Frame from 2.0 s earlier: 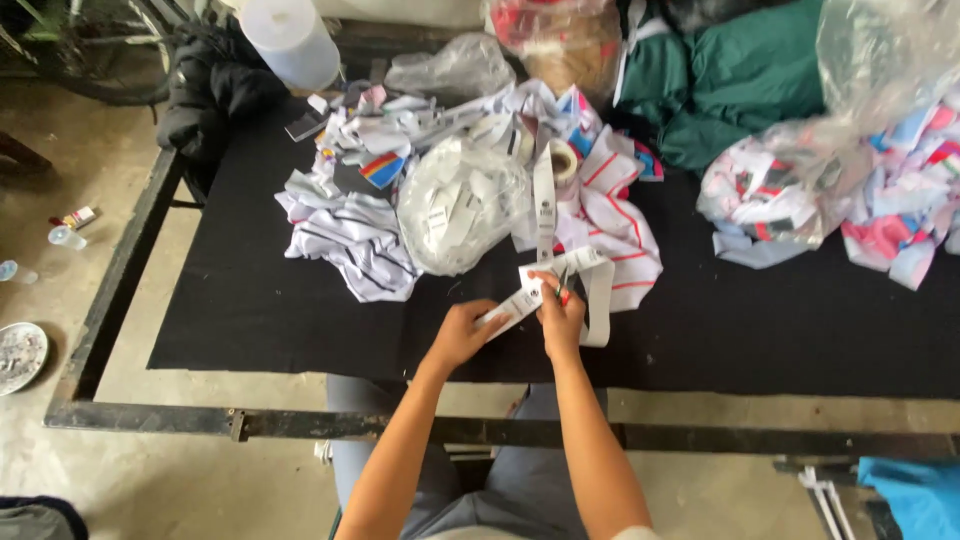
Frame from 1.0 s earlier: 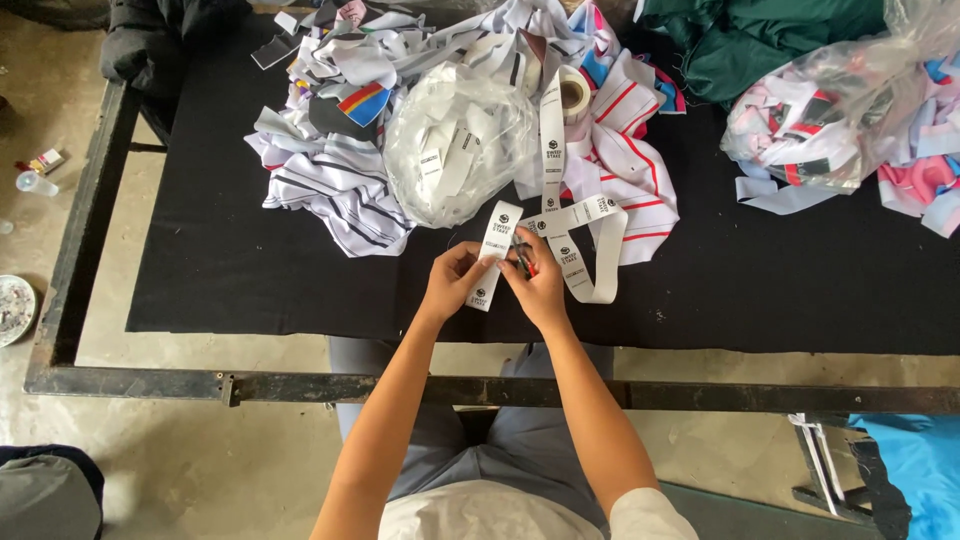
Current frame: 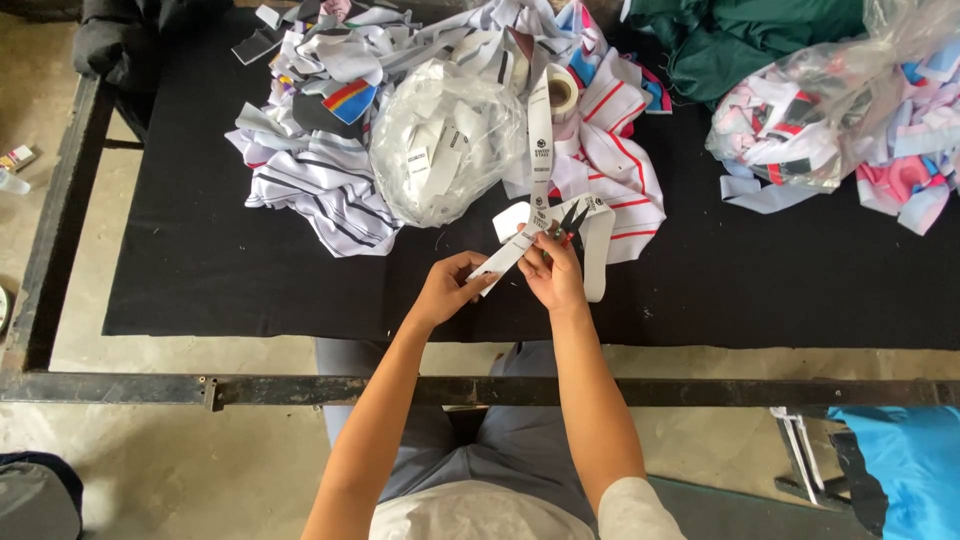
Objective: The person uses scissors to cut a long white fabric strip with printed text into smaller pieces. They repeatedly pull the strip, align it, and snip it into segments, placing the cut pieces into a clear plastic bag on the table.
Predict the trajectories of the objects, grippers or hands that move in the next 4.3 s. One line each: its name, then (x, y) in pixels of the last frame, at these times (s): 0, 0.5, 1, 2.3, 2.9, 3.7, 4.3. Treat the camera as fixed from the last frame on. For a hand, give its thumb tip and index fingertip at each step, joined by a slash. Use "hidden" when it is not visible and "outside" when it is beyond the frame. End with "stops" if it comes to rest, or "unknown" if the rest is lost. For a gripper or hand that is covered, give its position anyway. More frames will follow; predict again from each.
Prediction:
small thread snip scissors: (567, 226) (594, 241) (595, 238) (526, 244) (502, 256) stops
long white printed label strip: (528, 234) (540, 260) (538, 240) (510, 236) (510, 253) (545, 234) (550, 233)
left hand: (494, 276)/(494, 270) (436, 246)/(448, 260) (483, 261)/(468, 227) (476, 265)/(473, 228) (448, 248)/(438, 224) (473, 267)/(469, 237) (478, 271)/(475, 240)
right hand: (534, 234)/(541, 227) (553, 255)/(567, 251) (561, 236)/(566, 232) (519, 243)/(524, 247) (492, 258)/(499, 248) (502, 250)/(513, 252) (499, 250)/(508, 254)

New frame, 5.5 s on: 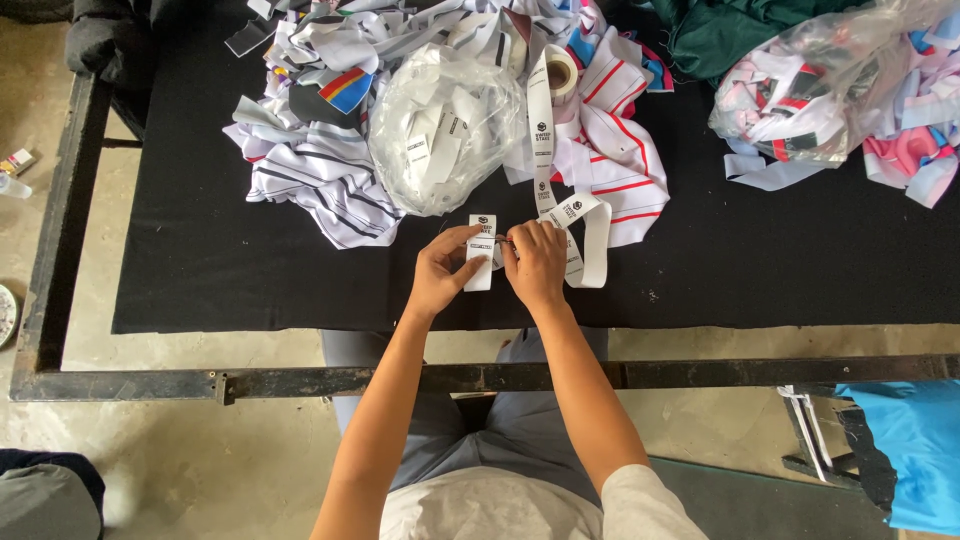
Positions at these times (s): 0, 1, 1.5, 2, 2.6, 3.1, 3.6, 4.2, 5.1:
small thread snip scissors: (501, 239) (498, 237) (501, 237) (502, 238) (498, 237) (504, 238) (500, 240) (499, 240) (518, 249)
left hand: (482, 260)/(478, 230) (481, 260)/(477, 229) (482, 260)/(479, 230) (483, 260)/(480, 230) (483, 262)/(480, 231) (483, 260)/(480, 229) (487, 265)/(486, 232) (488, 265)/(486, 233) (498, 273)/(498, 247)
right hand: (500, 237)/(510, 242) (503, 240)/(510, 242) (503, 235)/(510, 242) (503, 235)/(510, 243) (504, 235)/(511, 245) (507, 234)/(514, 246) (505, 238)/(509, 246) (508, 241)/(508, 247) (503, 241)/(499, 223)

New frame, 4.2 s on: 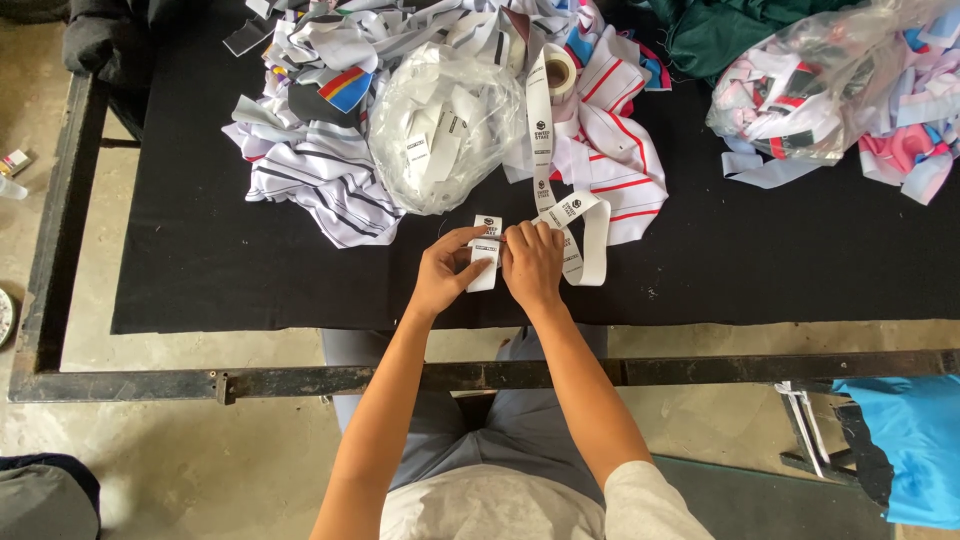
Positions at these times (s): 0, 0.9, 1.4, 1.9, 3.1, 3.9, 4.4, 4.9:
small thread snip scissors: (499, 239) (519, 248) (576, 236) (568, 234) (561, 231) (561, 232) (558, 235) (474, 296)
long white printed label strip: (555, 216) (555, 220) (566, 219) (567, 214) (567, 214) (570, 214) (569, 212) (543, 235)
cut white label piece: hidden (488, 275) (487, 253) (437, 137) hidden hidden hidden hidden
clear plastic bag of white labels: (444, 127) (444, 127) (444, 127) (444, 127) (442, 94) (443, 120) (448, 108) (446, 117)
left hand: (488, 263)/(487, 231) (498, 271)/(499, 245) (491, 251)/(478, 216) (445, 120)/(441, 93) (478, 119)/(466, 131) (441, 132)/(458, 117) (480, 104)/(494, 79) (470, 234)/(478, 251)
right hand: (508, 239)/(508, 245) (503, 239)/(499, 222) (573, 216)/(573, 207) (560, 217)/(558, 210) (549, 218)/(546, 214) (546, 219)/(542, 217) (544, 218)/(539, 216) (479, 277)/(465, 280)

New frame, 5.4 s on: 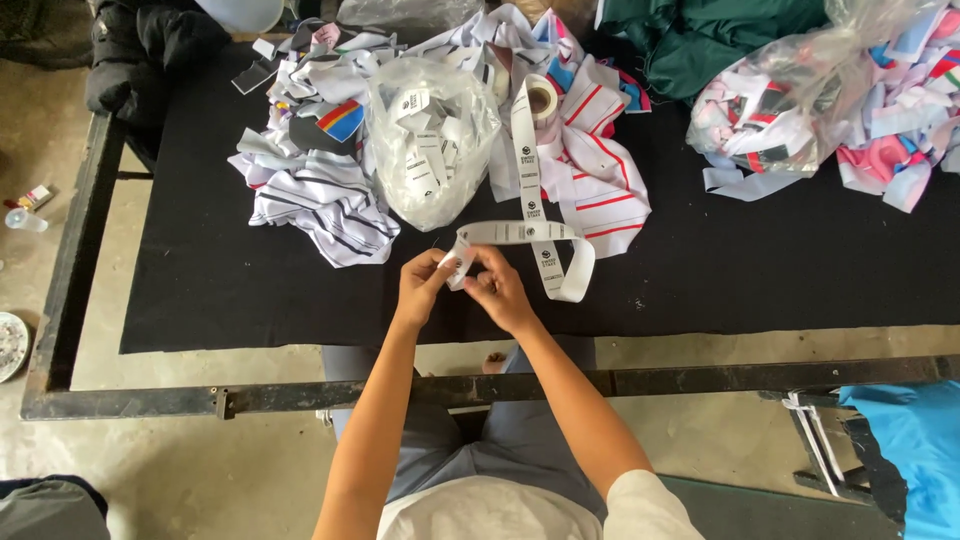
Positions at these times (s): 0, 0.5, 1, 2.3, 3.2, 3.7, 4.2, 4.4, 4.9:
small thread snip scissors: (483, 282) (648, 181) (725, 164) (491, 307) (588, 269) (562, 261) (560, 260) (561, 260) (568, 261)
long white printed label strip: (518, 233) (533, 185) (589, 185) (480, 223) (491, 236) (474, 251) (421, 232) (402, 215) (513, 295)
left hand: (459, 261)/(457, 271) (466, 262)/(466, 274) (453, 259)/(451, 276) (472, 272)/(469, 273) (487, 295)/(476, 293) (448, 279)/(452, 277) (406, 257)/(418, 236) (381, 247)/(388, 218) (525, 318)/(510, 320)
right hand: (463, 280)/(466, 257) (604, 163)/(597, 121) (667, 133)/(663, 108) (474, 305)/(473, 309) (546, 262)/(542, 232) (526, 259)/(519, 242) (528, 253)/(519, 238) (527, 254)/(519, 239) (539, 245)/(522, 236)

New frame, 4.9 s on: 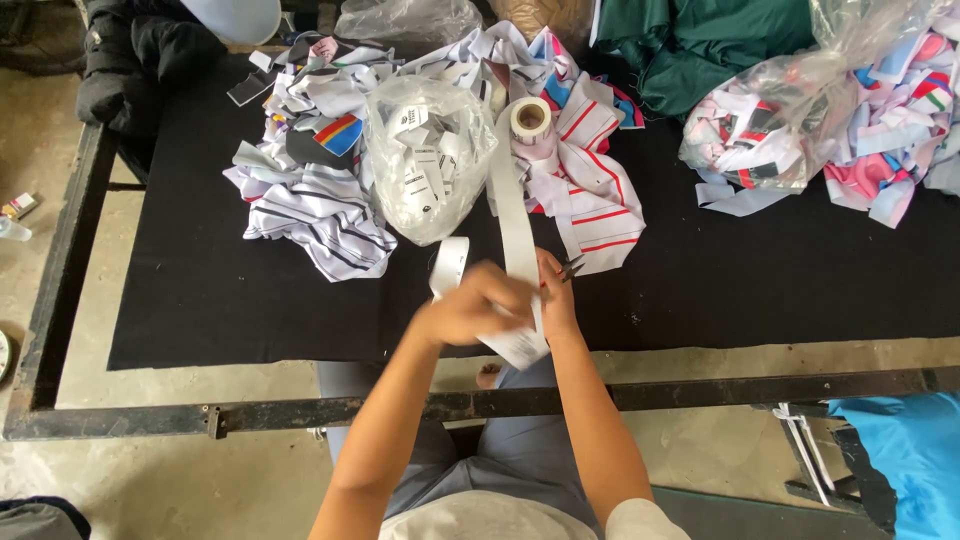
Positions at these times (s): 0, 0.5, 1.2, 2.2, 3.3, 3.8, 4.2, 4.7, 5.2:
small thread snip scissors: (569, 272) (553, 269) (559, 269) (576, 269) (554, 278) (567, 282) (530, 287) (544, 286) (609, 275)
long white printed label strip: (518, 307) (501, 301) (507, 302) (504, 272) (487, 243) (507, 281) (477, 259) (476, 267) (507, 265)
left hand: (530, 331)/(514, 332) (500, 247)/(482, 239) (498, 234)/(488, 236) (513, 275)/(507, 269) (473, 243)/(464, 259) (497, 304)/(485, 316) (474, 287)/(469, 291) (464, 269)/(469, 254) (461, 288)/(453, 232)
right hand: (540, 256)/(523, 246) (514, 275)/(515, 252) (520, 270)/(517, 256) (545, 260)/(536, 233) (528, 276)/(521, 233) (562, 262)/(544, 232) (513, 290)/(491, 255) (518, 293)/(497, 257) (594, 249)/(590, 227)

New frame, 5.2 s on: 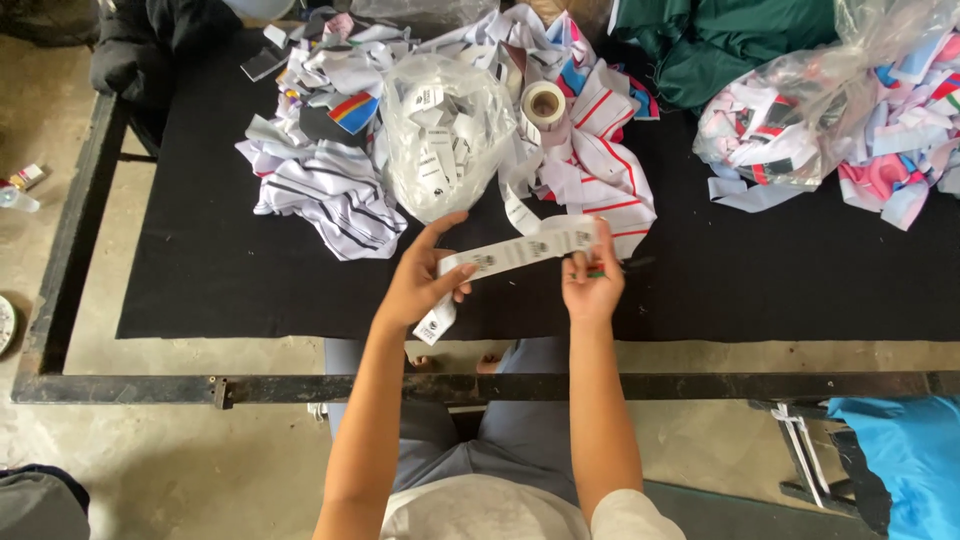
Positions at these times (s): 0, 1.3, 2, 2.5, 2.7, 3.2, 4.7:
small thread snip scissors: (618, 267) (585, 262) (547, 286) (772, 250) (739, 224) hidden (604, 285)
long white printed label strip: (518, 252) (520, 246) (526, 244) (622, 221) (625, 233) (533, 252) (537, 274)
left hand: (473, 271)/(466, 215) (491, 277)/(491, 228) (490, 283)/(483, 256) (453, 273)/(445, 278) (457, 272)/(445, 291) (465, 273)/(457, 300) (451, 273)/(437, 275)
right hand: (604, 241)/(602, 218) (562, 250)/(560, 218) (516, 280)/(502, 249) (740, 211)/(755, 171) (725, 200)/(735, 169) (515, 283)/(511, 270) (599, 278)/(596, 281)

